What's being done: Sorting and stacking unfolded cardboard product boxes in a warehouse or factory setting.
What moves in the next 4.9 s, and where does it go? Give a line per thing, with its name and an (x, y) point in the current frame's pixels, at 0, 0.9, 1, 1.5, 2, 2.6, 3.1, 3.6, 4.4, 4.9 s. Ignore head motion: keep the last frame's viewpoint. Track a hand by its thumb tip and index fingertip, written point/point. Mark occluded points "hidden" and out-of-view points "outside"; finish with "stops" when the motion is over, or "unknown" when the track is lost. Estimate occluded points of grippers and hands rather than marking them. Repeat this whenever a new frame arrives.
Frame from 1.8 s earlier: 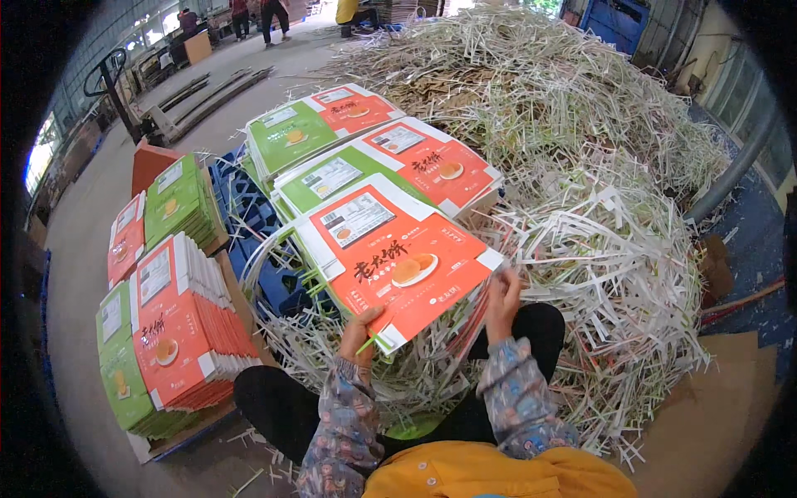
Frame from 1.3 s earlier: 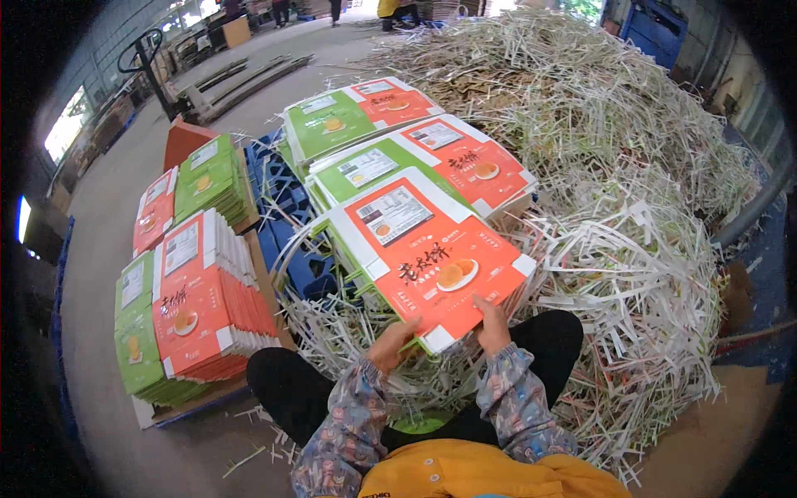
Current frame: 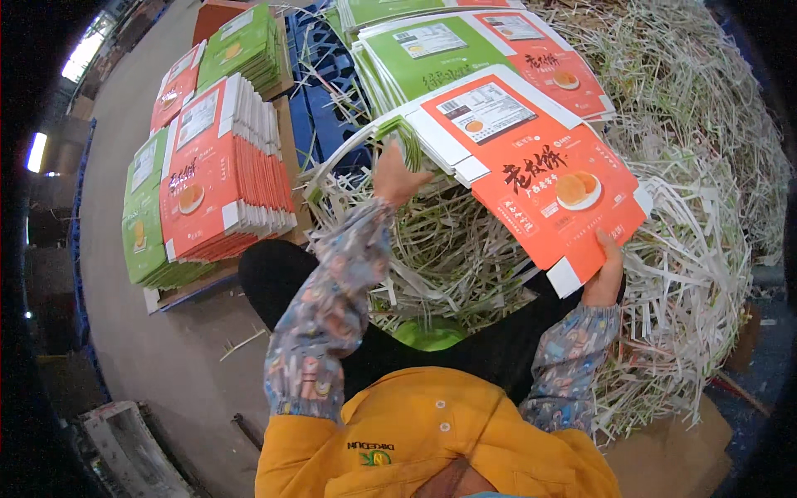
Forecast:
bundle of orange box blanks: (538, 172) (536, 175) (538, 176) (510, 170) (469, 179) (461, 179) (448, 185) (398, 198) (210, 214) (394, 34)
bunch of white cardboard trim strips: (361, 139) (349, 154) (351, 149) (341, 65) (335, 106) (352, 96) (362, 93) (510, 114) (484, 130) (431, 132)
left hand: (423, 170)/(402, 143) (377, 126)/(381, 117) (376, 121)/(377, 122) (345, 98)/(316, 52) (439, 234)/(438, 220) (416, 228)/(417, 216) (389, 231)/(389, 216) (317, 231)/(321, 209) (147, 293)/(151, 262) (309, 54)/(323, 26)
right hand: (605, 232)/(601, 221) (608, 257)/(609, 236) (611, 259)/(611, 239) (585, 259)/(585, 233) (502, 271)/(488, 266) (541, 172)/(549, 174) (542, 182)/(543, 189) (606, 127)/(608, 130) (655, 140)/(660, 124) (532, 35)/outside

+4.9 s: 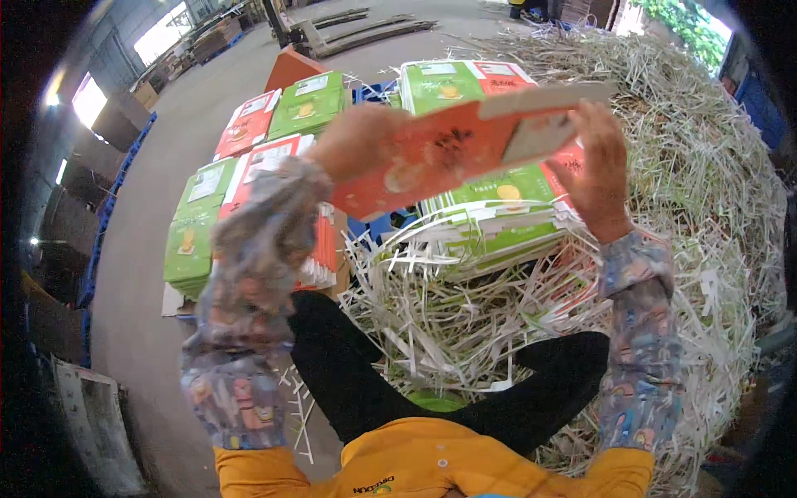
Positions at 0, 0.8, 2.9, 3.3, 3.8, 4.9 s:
bundle of orange box blanks: (458, 149) (483, 187) (260, 203) stops
bundle of green and orange box sheets: (511, 187) (511, 187) (511, 187) (511, 187) (511, 187) (464, 178)
bunch of white cardboard trim strips: (479, 218) (479, 218) (479, 218) (432, 247) (452, 323) hidden
left hand: (400, 153)/(412, 134) (423, 184)/(392, 150) (257, 254)/(240, 258) (325, 252)/(312, 239) (446, 253)/(451, 249) (484, 260)/(486, 251)
right hand: (552, 160)/(573, 114) (527, 178)/(536, 160) (487, 246)/(496, 217) (479, 247)/(487, 237) (473, 350)/(475, 341) (510, 249)/(503, 252)

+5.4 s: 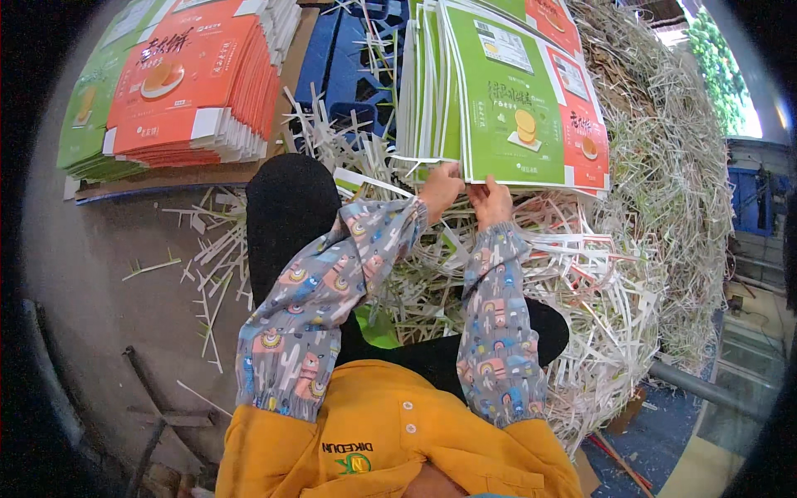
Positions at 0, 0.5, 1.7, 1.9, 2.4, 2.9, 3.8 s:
bundle of green and orange box sheets: (538, 102) (540, 100) (540, 96) (540, 100) (542, 98) (545, 98) (540, 136)
left hand: (465, 184)/(470, 174) (443, 167)/(436, 152) (453, 165)/(456, 157) (457, 176)/(458, 173) (459, 173)/(456, 165) (470, 154)/(465, 150) (457, 178)/(442, 174)
right hand: (492, 175)/(488, 175) (513, 169)/(508, 166) (513, 158)/(511, 155) (504, 166)/(502, 163) (509, 167)/(506, 165) (507, 165)/(499, 165) (476, 217)/(463, 217)

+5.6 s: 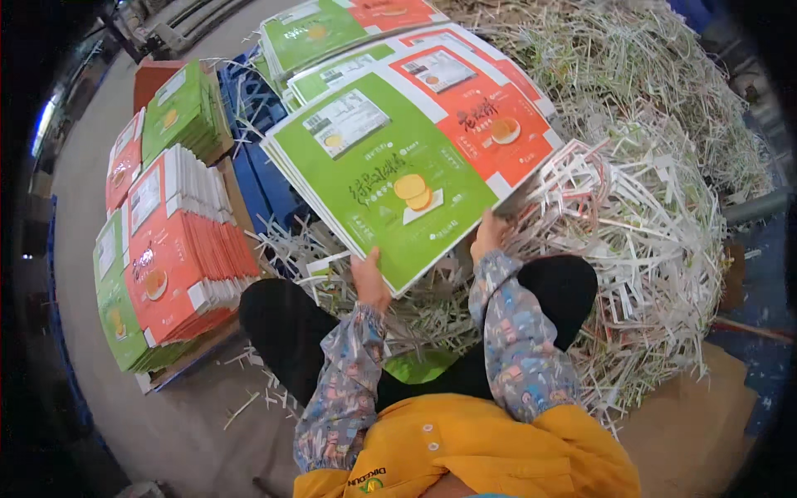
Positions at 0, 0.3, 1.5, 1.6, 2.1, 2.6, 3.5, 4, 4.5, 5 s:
bundle of green and orange box sheets: (423, 149) (434, 139) (444, 154) (451, 156) (438, 152) (424, 149) (391, 152) (405, 154) (413, 157) (422, 159)
left hand: (382, 246)/(375, 236) (387, 247)/(381, 237) (309, 159)/(304, 160) (314, 162)/(309, 164) (353, 227)/(324, 226) (427, 247)/(426, 235) (381, 239)/(385, 226) (389, 243)/(392, 231) (404, 256)/(408, 245) (414, 294)/(420, 298)
right hand: (484, 207)/(487, 208) (484, 202)/(479, 206) (494, 245)/(497, 239) (501, 248)/(503, 241) (493, 238)/(490, 230) (489, 232)/(472, 228) (518, 239)/(517, 248) (495, 248)/(502, 244) (460, 219)/(445, 216) (449, 232)/(442, 228)

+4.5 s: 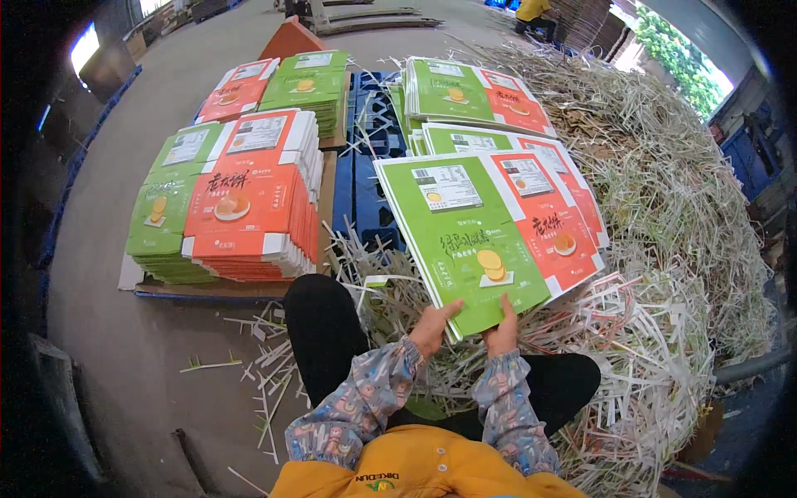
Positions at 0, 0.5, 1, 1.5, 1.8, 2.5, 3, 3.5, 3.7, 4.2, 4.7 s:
left hand: (459, 305)/(461, 299) (451, 339)/(452, 345) (444, 340)/(443, 352) (408, 353)/(400, 355) (441, 300)/(435, 292) (430, 276)/(415, 266) (419, 267)/(415, 277) (412, 279)/(407, 278) (420, 281)/(421, 281) (424, 260)/(421, 264) (312, 214)/(315, 218)
right hand: (508, 296)/(495, 289) (492, 304)/(486, 299) (490, 305)/(483, 301) (512, 303)/(505, 298) (504, 303)/(500, 298) (503, 302)/(499, 296) (502, 304)/(497, 299) (508, 307)/(503, 302) (507, 308)/(502, 303) (510, 309)/(504, 304) (545, 313)/(534, 306)

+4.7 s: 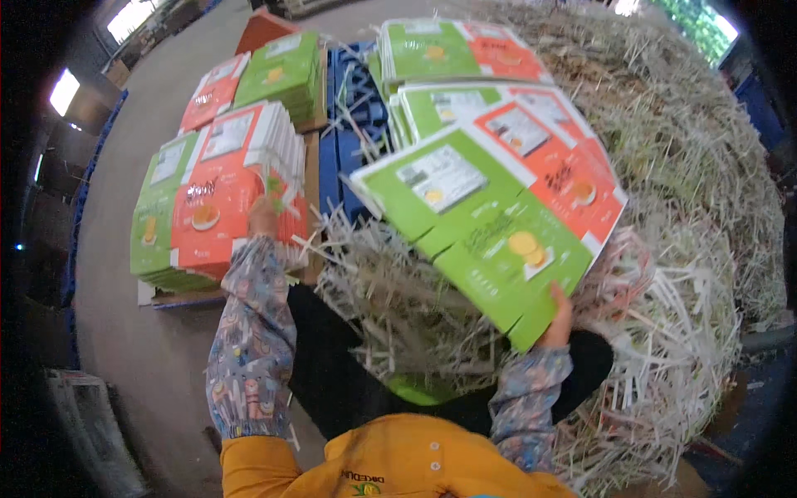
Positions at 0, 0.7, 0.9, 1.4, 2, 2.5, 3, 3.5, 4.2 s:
bundle of green and orange box sheets: (504, 209) (496, 221) (497, 217) (499, 215) (506, 213) (492, 213) (472, 215) (469, 203) (423, 207)
left hand: (297, 204)/(301, 208) (377, 196)/(387, 203) (379, 194)/(380, 204) (363, 180)/(371, 187) (360, 150)/(353, 157) (359, 161)/(329, 131) (412, 277)/(416, 272) (406, 263)/(408, 256) (323, 233)/(332, 224)
right hand: (553, 286)/(541, 278) (542, 287)/(534, 280) (541, 289)/(535, 282) (543, 290)/(535, 285) (546, 298)/(541, 289) (533, 294)/(525, 284) (514, 294)/(516, 295) (559, 249)/(552, 247) (559, 260)/(555, 256)

